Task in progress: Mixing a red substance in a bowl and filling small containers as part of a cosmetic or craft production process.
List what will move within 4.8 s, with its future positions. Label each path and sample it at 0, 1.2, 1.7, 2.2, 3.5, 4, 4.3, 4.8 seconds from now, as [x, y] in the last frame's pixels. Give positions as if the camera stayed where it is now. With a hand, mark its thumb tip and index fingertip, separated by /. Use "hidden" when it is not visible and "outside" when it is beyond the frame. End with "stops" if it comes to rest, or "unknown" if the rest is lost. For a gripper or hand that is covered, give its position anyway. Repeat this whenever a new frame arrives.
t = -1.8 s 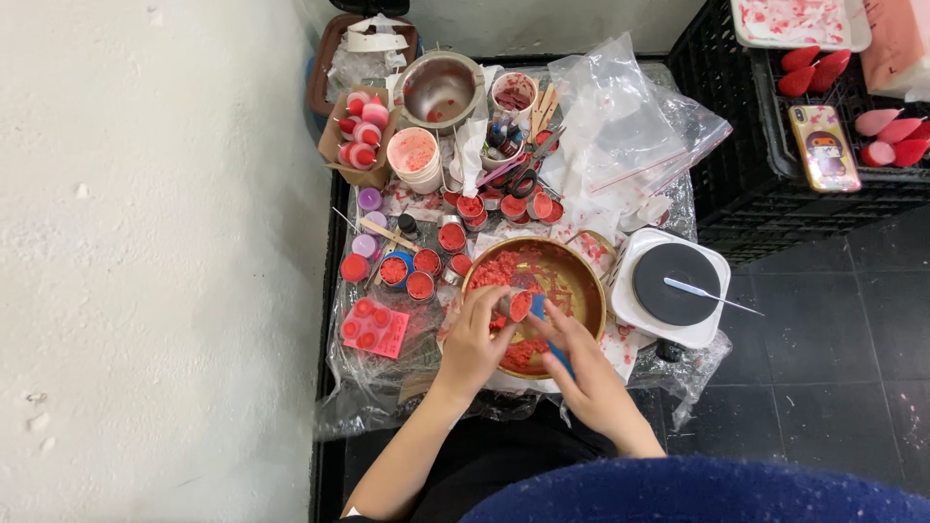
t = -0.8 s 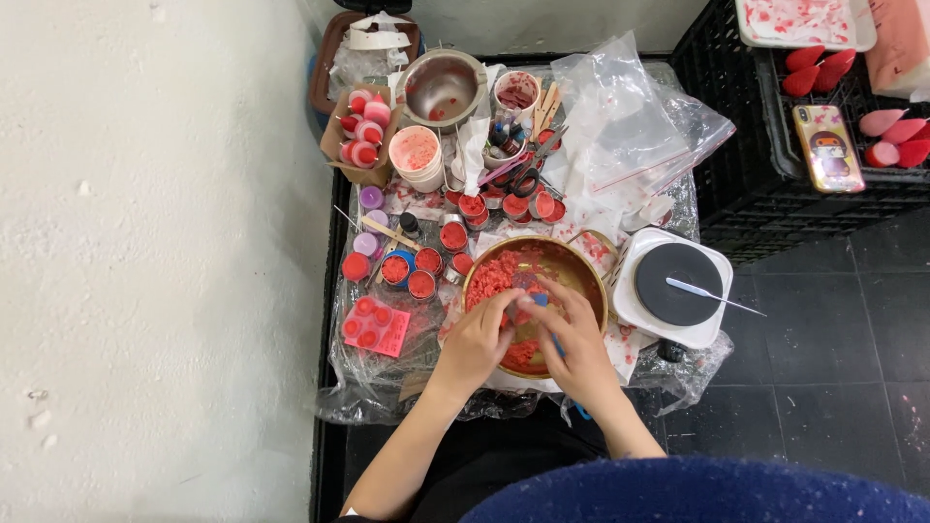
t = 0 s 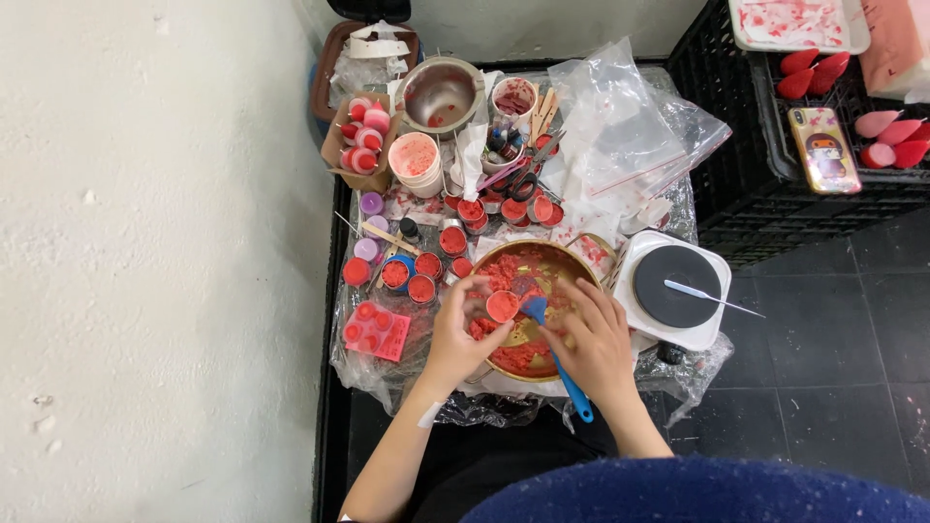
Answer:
blue silicone spatula: [558, 359] [558, 359] [558, 359] [558, 359] [614, 331] stops
small round metal tin: [503, 305] [525, 298] [519, 306] [501, 224] [511, 217] stops
left hand: [510, 324]/[487, 278] [522, 317]/[516, 279] [514, 329]/[513, 287] [510, 241]/[497, 195] [651, 220]/[648, 220] [660, 205]/[665, 203] [657, 204]/[661, 198] [670, 200]/[670, 186]
right hand: [547, 328]/[553, 319] [545, 338]/[553, 291] [531, 339]/[533, 292] [575, 375]/[553, 359] [607, 358]/[610, 354] stops

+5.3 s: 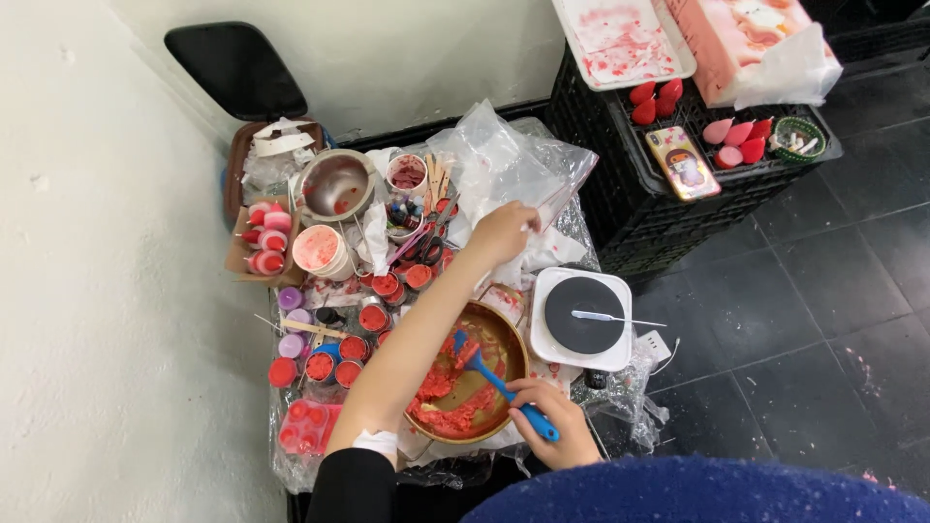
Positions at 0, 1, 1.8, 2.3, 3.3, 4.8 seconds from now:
blue silicone spatula: [503, 388] [512, 386] [506, 383] [489, 393] [490, 398] [463, 404]
small round metal tin: hidden hidden [500, 230] [372, 269] [287, 262] [358, 380]
left hand: [526, 230]/[535, 230] [557, 236]/[554, 234] [512, 240]/[507, 232] [384, 269]/[382, 261] [304, 261]/[288, 266] [366, 396]/[347, 374]
right hand: [513, 411]/[518, 402] [516, 414]/[519, 404] [514, 414]/[516, 403] [508, 416]/[511, 408] [514, 408]/[515, 397] [500, 407]/[498, 399]

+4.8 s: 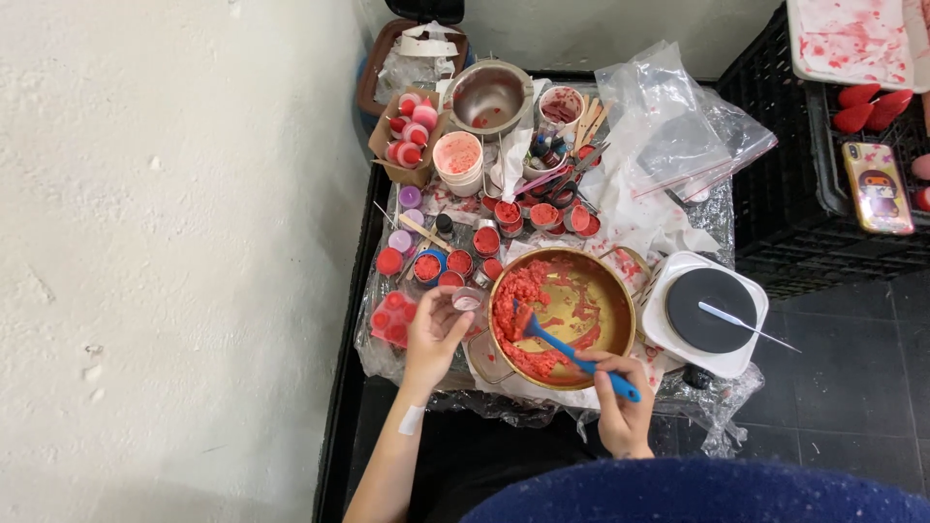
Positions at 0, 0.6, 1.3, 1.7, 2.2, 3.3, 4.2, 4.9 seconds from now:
blue silicone spatula: [573, 354] [603, 348] [607, 342] [648, 342] [651, 345] [650, 345] [640, 340] [637, 342]
small round metal tin: [466, 299] [474, 303] [481, 305] [517, 306] [548, 306] stops
left hand: [470, 317]/[457, 290] [478, 316]/[463, 292] [489, 320]/[467, 292] [524, 324]/[504, 288] [557, 324]/[531, 276] [552, 322]/[525, 277] [552, 326]/[533, 281] [552, 330]/[539, 291]
right hand: [599, 372]/[599, 365] [644, 363]/[644, 358] [660, 359]/[653, 356] [712, 381]/[704, 381] [719, 387]/[709, 382] [719, 387]/[708, 385] [722, 386]/[704, 382] [732, 374]/[700, 384]

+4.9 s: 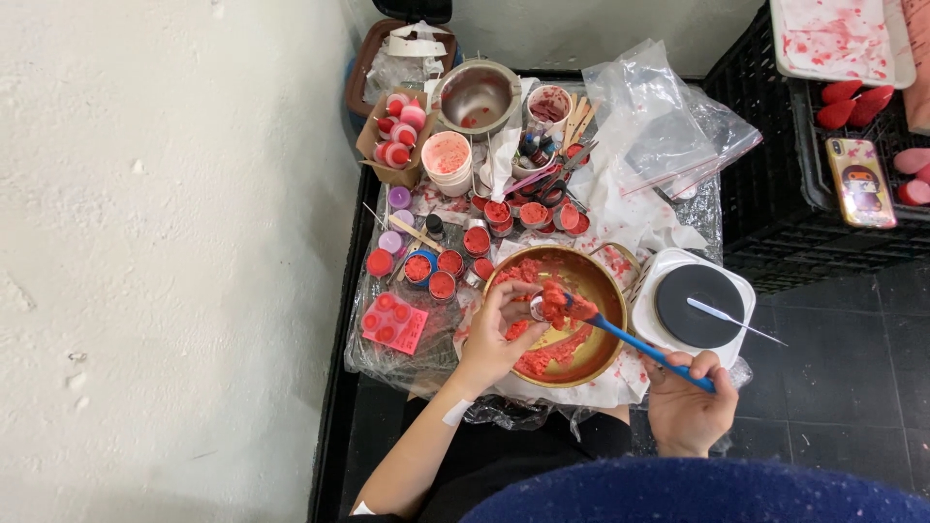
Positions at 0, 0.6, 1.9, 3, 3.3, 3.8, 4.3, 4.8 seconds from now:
blue silicone spatula: [631, 338] [634, 341] [622, 355] [646, 342] [646, 351] [621, 358] [652, 354] [622, 370]
left hand: [545, 329]/[532, 290] [544, 331]/[530, 291] [542, 323]/[531, 288] [544, 323]/[529, 291] [539, 322]/[534, 290] [540, 324]/[531, 301] [521, 312]/[533, 290] [521, 306]/[532, 286]
right hand: [725, 369]/[694, 379] [720, 368]/[697, 382] [725, 408]/[684, 409] [761, 378]/[706, 382] [778, 413]/[710, 397] [751, 427]/[682, 409] [784, 421]/[710, 409] [744, 446]/[674, 428]

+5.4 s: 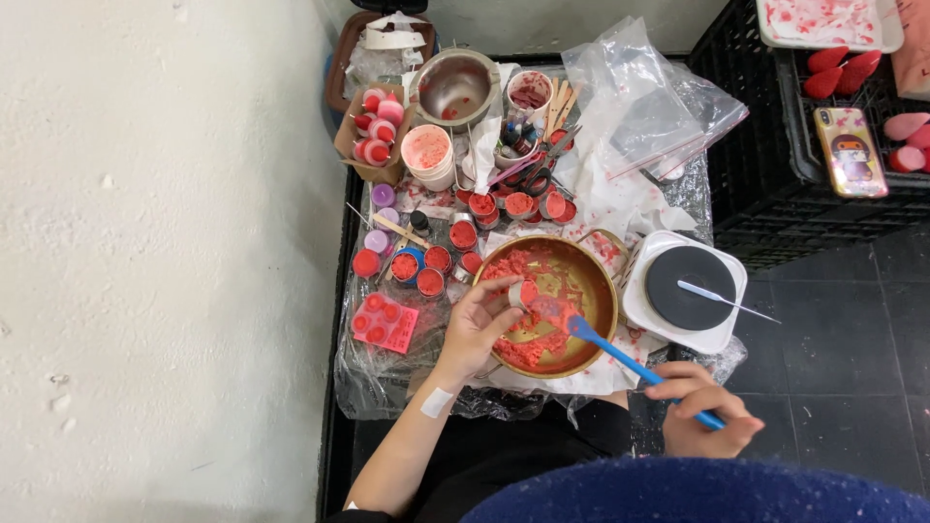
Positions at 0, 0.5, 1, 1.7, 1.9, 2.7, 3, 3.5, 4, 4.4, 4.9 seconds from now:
blue silicone spatula: [620, 356] [611, 354] [614, 351] [621, 351] [604, 351] [620, 350] [614, 357] [575, 361] [627, 352] [637, 326] [627, 336]
left hand: [517, 315]/[514, 280] [528, 319]/[515, 296] [532, 316]/[523, 300] [518, 318]/[514, 286] [517, 313]/[516, 281] [520, 315]/[515, 282] [532, 315]/[505, 289] [524, 311]/[504, 281] [521, 307]/[492, 275] [517, 314]/[507, 283] [498, 297]/[516, 284]
right hand: [754, 427]/[676, 411] [737, 429]/[662, 402] [756, 413]/[673, 398] [768, 438]/[677, 410] [715, 430]/[669, 390] [753, 433]/[672, 397] [703, 439]/[656, 397] [608, 451]/[602, 417] [704, 442]/[652, 401] [758, 384]/[695, 378] [723, 405]/[665, 378]

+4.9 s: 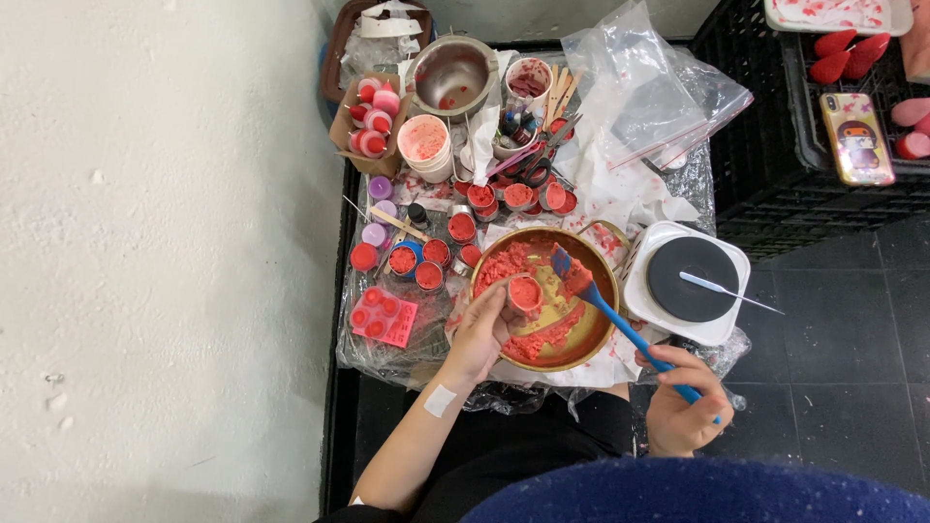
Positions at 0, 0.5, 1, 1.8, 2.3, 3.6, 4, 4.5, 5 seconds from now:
blue silicone spatula: [628, 331] [599, 331] [618, 344] [624, 350] [556, 330] [555, 341] stops
small round metal tin: [525, 293] [525, 289] [507, 279] [513, 283] [504, 280] [517, 288] stops
left hand: [497, 292]/[516, 279] [507, 300]/[512, 279] [495, 289]/[494, 272] [508, 298]/[497, 274] [484, 287]/[496, 269] [517, 307]/[498, 268] [504, 298]/[499, 263] [503, 301]/[506, 270] [506, 303]/[497, 270]
right hand: [726, 401]/[666, 374] [635, 346]/[617, 348] [686, 380]/[666, 363] [707, 389]/[680, 369] [571, 393]/[562, 349] [565, 337]/[565, 283] [567, 323]/[568, 294] [550, 319]/[552, 284] [543, 333]/[536, 315]

